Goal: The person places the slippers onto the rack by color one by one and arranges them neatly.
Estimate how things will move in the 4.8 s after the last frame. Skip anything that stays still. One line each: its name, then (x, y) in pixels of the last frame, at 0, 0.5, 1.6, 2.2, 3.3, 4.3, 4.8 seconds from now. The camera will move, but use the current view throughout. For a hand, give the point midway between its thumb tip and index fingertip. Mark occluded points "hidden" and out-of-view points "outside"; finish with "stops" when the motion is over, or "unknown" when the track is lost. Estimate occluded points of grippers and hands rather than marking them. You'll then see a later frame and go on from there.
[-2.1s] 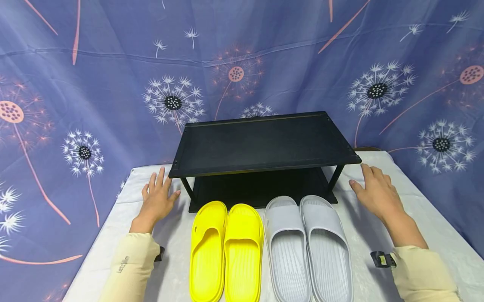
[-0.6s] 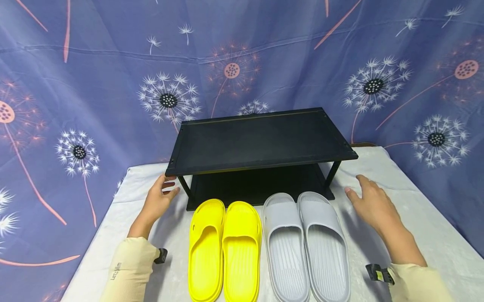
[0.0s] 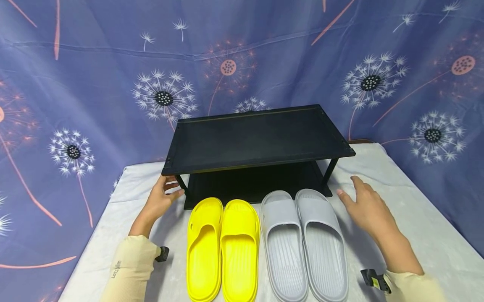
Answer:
right hand: (353, 184) (354, 186) (354, 194) (354, 205) (345, 232) (331, 263) (331, 266)

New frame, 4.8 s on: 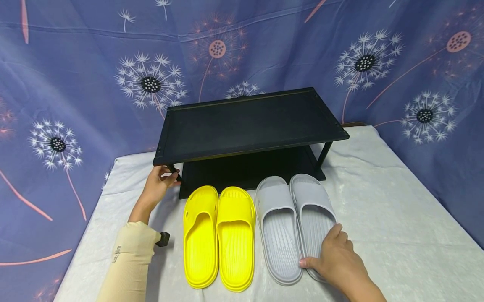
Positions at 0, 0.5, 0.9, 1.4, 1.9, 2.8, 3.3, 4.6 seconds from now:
gray slipper: (315, 223) (316, 223) (318, 220) (319, 217) (319, 213) (311, 211) (313, 202) (320, 149)
right hand: (324, 249) (327, 246) (334, 246) (341, 238) (341, 236) (338, 236) (337, 228) (339, 176)

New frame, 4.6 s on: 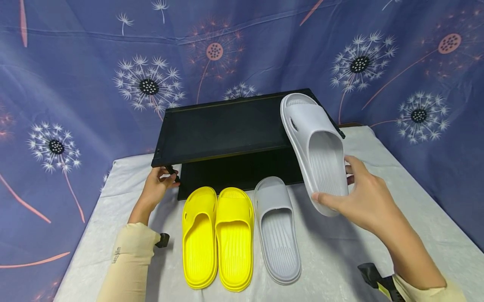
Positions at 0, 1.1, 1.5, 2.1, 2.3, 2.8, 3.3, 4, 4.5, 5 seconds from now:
gray slipper: (316, 148) (314, 132) (310, 128) (306, 126) (306, 125) (303, 124) stops
right hand: (335, 175) (331, 150) (327, 145) (322, 139) (322, 138) (319, 134) (317, 134) (316, 124) (323, 135) (316, 161)

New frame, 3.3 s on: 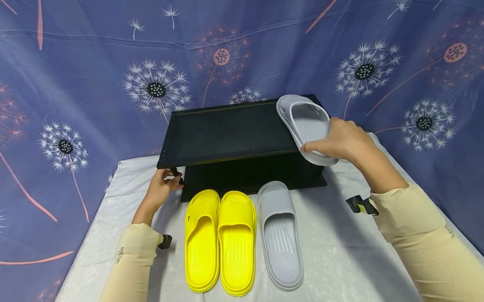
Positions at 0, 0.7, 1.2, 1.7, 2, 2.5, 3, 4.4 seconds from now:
right hand: (322, 139) (321, 129) (328, 140) (321, 165) (313, 179) (306, 195) (302, 216) (292, 244)

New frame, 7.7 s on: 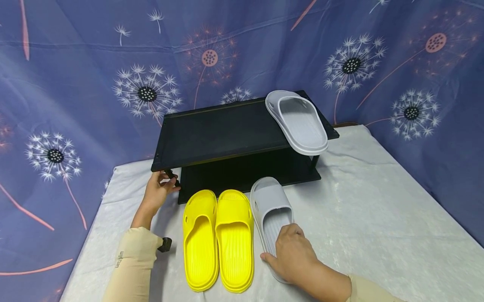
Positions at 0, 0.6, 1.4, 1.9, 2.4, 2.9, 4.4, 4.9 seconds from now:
gray slipper: (276, 225) (276, 223) (272, 215) (272, 213) (271, 210) (268, 209) (259, 195) (255, 173)
right hand: (282, 248) (285, 241) (286, 230) (286, 229) (288, 226) (290, 227) (286, 217) (281, 197)

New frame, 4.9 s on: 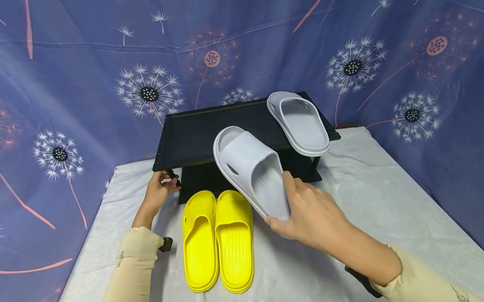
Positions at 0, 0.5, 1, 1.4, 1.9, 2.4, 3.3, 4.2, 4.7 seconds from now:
gray slipper: (256, 174) (253, 155) (252, 136) (251, 130) stops
right hand: (282, 197) (274, 176) (269, 155) (264, 145) (259, 144) (255, 139) (251, 134) (248, 159) (257, 167)

